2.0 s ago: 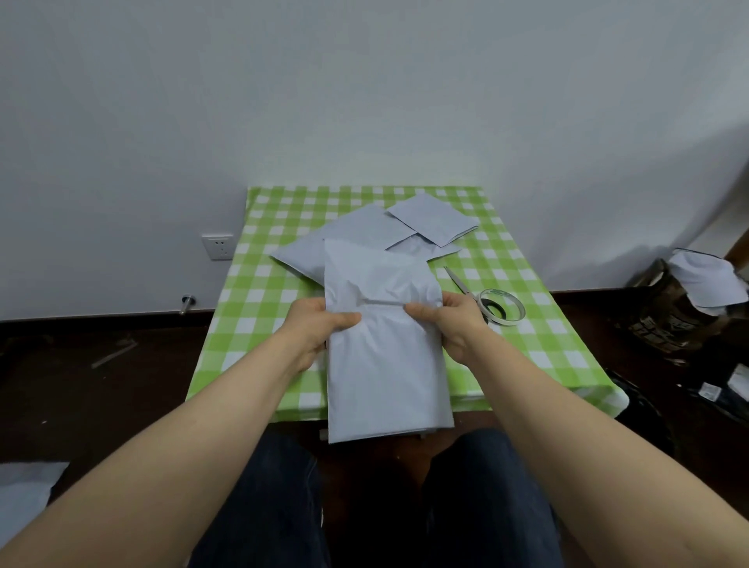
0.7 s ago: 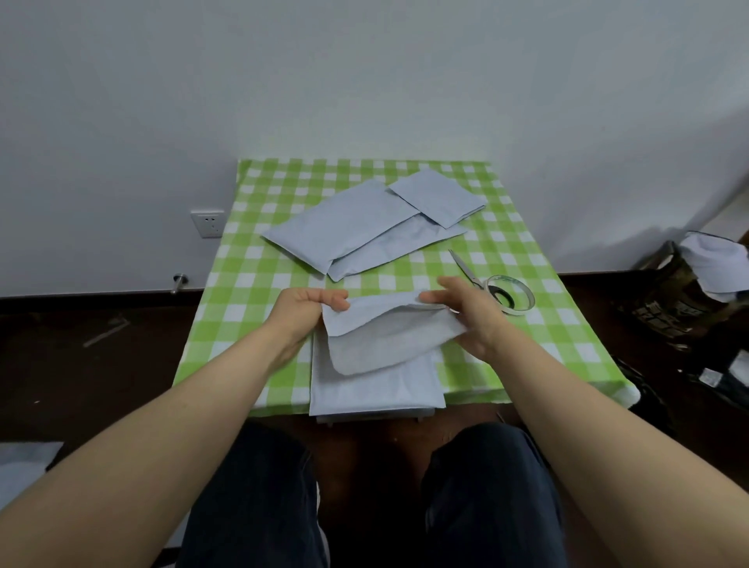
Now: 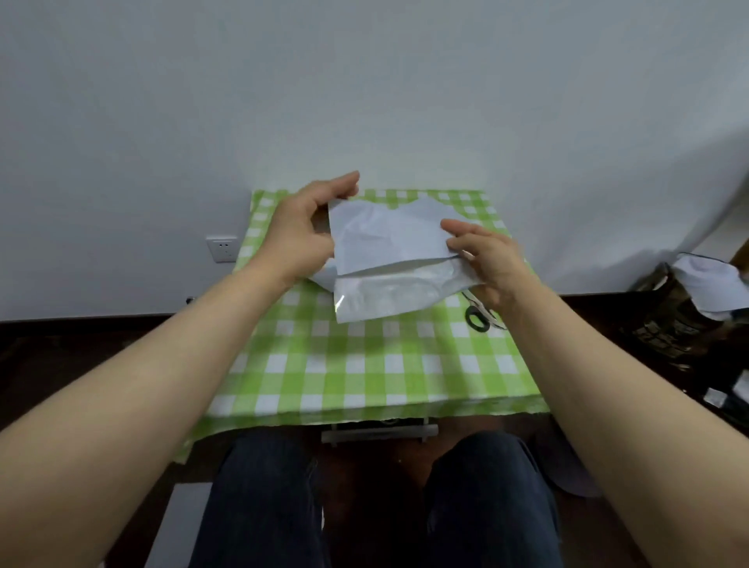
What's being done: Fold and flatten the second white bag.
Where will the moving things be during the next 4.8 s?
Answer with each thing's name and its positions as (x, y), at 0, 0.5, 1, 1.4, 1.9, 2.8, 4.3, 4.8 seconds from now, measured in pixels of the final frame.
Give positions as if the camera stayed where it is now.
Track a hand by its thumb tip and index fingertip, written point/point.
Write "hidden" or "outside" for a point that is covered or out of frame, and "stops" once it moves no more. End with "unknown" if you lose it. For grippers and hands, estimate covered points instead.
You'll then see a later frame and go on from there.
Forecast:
white plastic mailer bag: (396, 255) (371, 378) (356, 349) (350, 358) (360, 364) (368, 339) (363, 351) (362, 348)
left hand: (357, 225)/(352, 172) (322, 385)/(340, 368) (315, 352)/(298, 384) (308, 336)/(300, 300) (365, 324)/(344, 323) (335, 359)/(318, 373) (327, 393)/(315, 392) (379, 398)/(368, 398)
right hand: (447, 247)/(442, 224) (437, 393)/(416, 359) (399, 335)/(423, 359) (400, 338)/(414, 360) (398, 324)/(419, 348) (405, 349)/(409, 340) (401, 384)/(418, 381) (402, 385)/(411, 387)

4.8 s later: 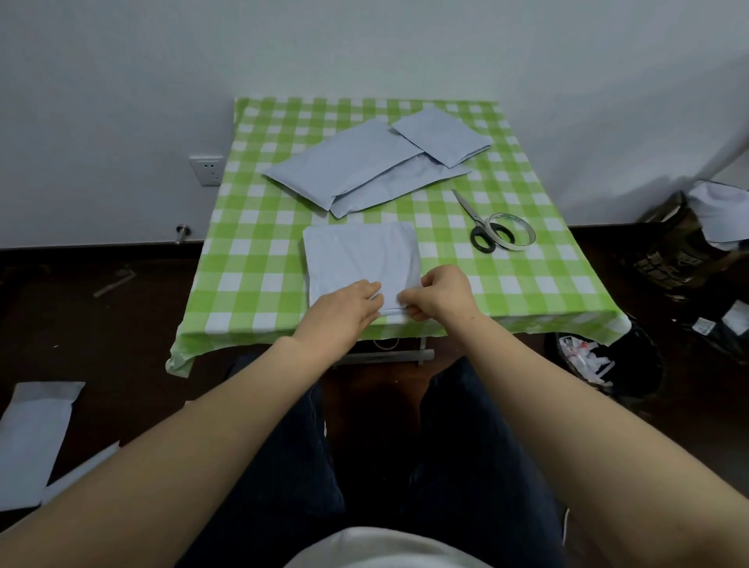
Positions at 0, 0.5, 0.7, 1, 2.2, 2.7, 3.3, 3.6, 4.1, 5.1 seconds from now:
left hand: (379, 315)/(368, 317) (382, 300)/(390, 280) (381, 302)/(389, 281) (368, 328)/(375, 315) (355, 323)/(354, 322) (295, 293)/(290, 285) (315, 298)/(300, 318) (313, 305)/(300, 321) (365, 311)/(371, 279) (360, 316)/(363, 310)
right hand: (403, 304)/(412, 305) (419, 298)/(425, 308) (419, 299)/(428, 306) (419, 300)/(428, 305) (407, 328)/(375, 289) (414, 334)/(365, 293) (414, 336)/(365, 292) (391, 330)/(367, 293) (395, 337)/(372, 310) (357, 258)/(354, 231)

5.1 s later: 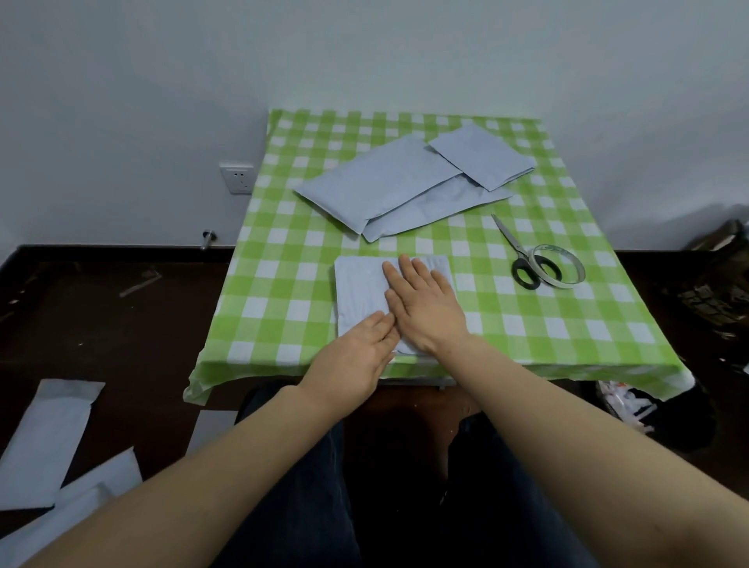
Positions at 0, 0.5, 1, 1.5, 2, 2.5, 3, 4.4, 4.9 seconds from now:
left hand: (392, 356)/(393, 346) (343, 290)/(350, 269) (346, 260)/(352, 252) (335, 261)/(339, 269) (405, 261)/(384, 240) (391, 279)/(385, 246) (392, 279)/(386, 244) (381, 281)/(369, 246) (400, 267)/(393, 230)
right hand: (389, 289)/(387, 258) (391, 290)/(387, 261) (392, 290)/(385, 260) (390, 290)/(384, 261) (393, 298)/(393, 261) (399, 283)/(405, 260) (403, 276)/(406, 254) stops

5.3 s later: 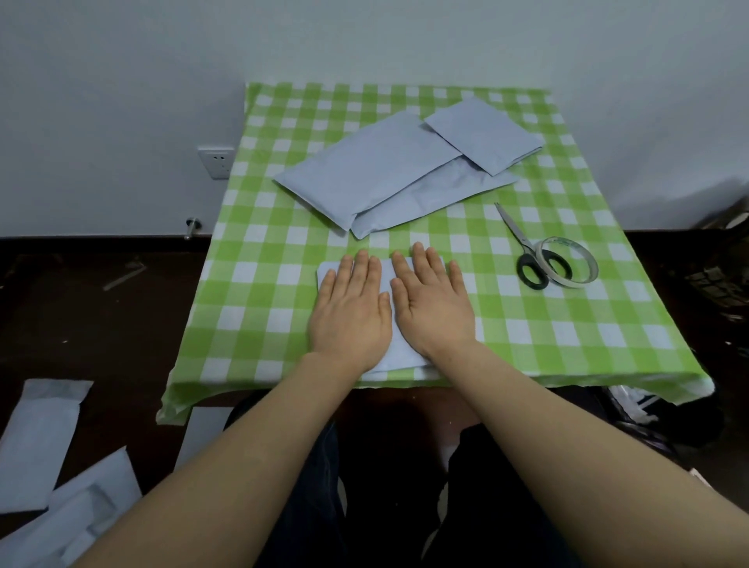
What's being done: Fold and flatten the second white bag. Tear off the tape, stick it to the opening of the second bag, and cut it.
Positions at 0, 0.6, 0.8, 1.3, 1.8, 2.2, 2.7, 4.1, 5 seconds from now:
white plastic mailer bag: (389, 316) (394, 311) (391, 313) (389, 315) (384, 313) (385, 312) (389, 315) (376, 292) (377, 290)
left hand: (381, 287)/(369, 247) (384, 288)/(370, 249) (382, 290)/(370, 249) (378, 290)/(365, 251) (372, 293)/(348, 255) (361, 296)/(332, 255) (383, 304)/(368, 259) (427, 348)/(423, 288) (387, 323)/(398, 300)
right hand: (398, 278)/(399, 245) (439, 274)/(440, 248) (391, 266)/(395, 235) (396, 285)/(398, 253) (398, 285)/(415, 254) (425, 283)/(438, 256) (417, 301)/(424, 265) (563, 295)/(561, 258) (444, 309)/(435, 307)

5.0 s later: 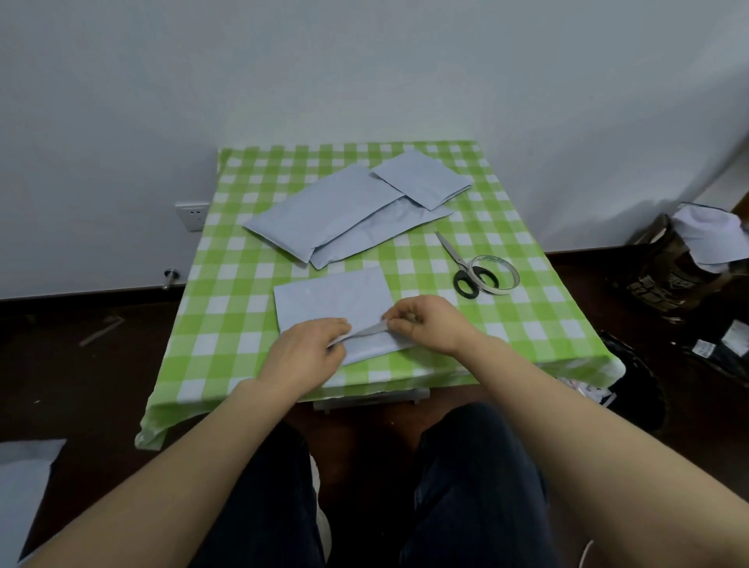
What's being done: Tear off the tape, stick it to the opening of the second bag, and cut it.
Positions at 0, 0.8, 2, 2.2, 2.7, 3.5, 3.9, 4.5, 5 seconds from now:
white plastic mailer bag: (338, 314) (343, 327) stops
roll of white tape: (494, 274) (494, 274) (444, 251) (389, 265) (347, 272) (334, 272) (333, 274) (326, 271) (337, 276)
left hand: (341, 336)/(351, 317) (343, 326)/(346, 303) (374, 279)/(372, 267) (378, 264)/(383, 250) (341, 275)/(355, 263) (326, 283)/(344, 270) (328, 291)/(345, 271) (322, 276)/(336, 257) (322, 268)/(332, 272)
right hand: (389, 320)/(383, 320) (358, 305)/(343, 274) (439, 272)/(439, 269) (387, 291)/(386, 286) (346, 304)/(344, 298) (332, 303)/(328, 296) (330, 304)/(328, 302) (331, 302)/(325, 298) (332, 312)/(330, 306)

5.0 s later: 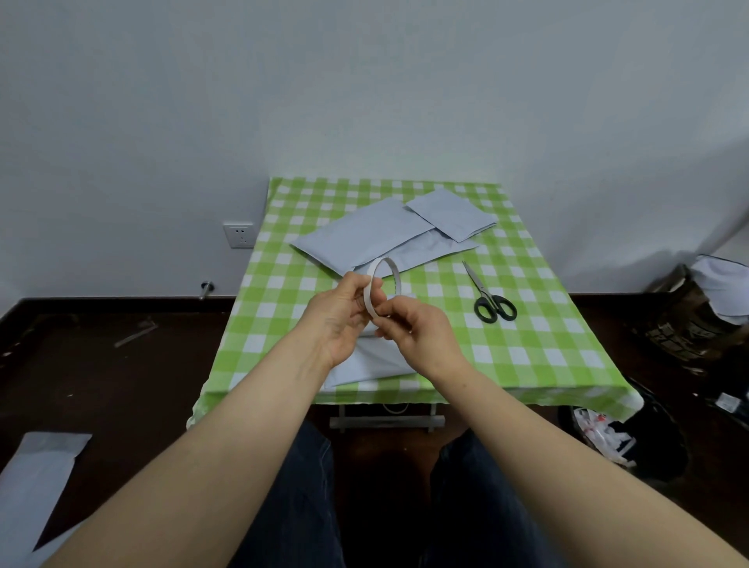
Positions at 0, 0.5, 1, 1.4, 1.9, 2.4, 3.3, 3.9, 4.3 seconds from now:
roll of white tape: (383, 288) (385, 287) (385, 287) (388, 292) (395, 307) (400, 297) (438, 305) stops
left hand: (372, 279)/(380, 283) (375, 284)/(387, 276) (379, 282)/(392, 277) (379, 280)/(392, 280) (384, 282)/(397, 297) (375, 279)/(373, 282) (327, 304)/(328, 308) stops
right hand: (375, 319)/(374, 315) (380, 320)/(375, 314) (378, 319)/(375, 315) (377, 325)/(373, 318) (403, 268)/(394, 285) (393, 277)/(395, 292) (427, 295)/(424, 300) (431, 291)/(429, 295) (424, 288)/(429, 293)

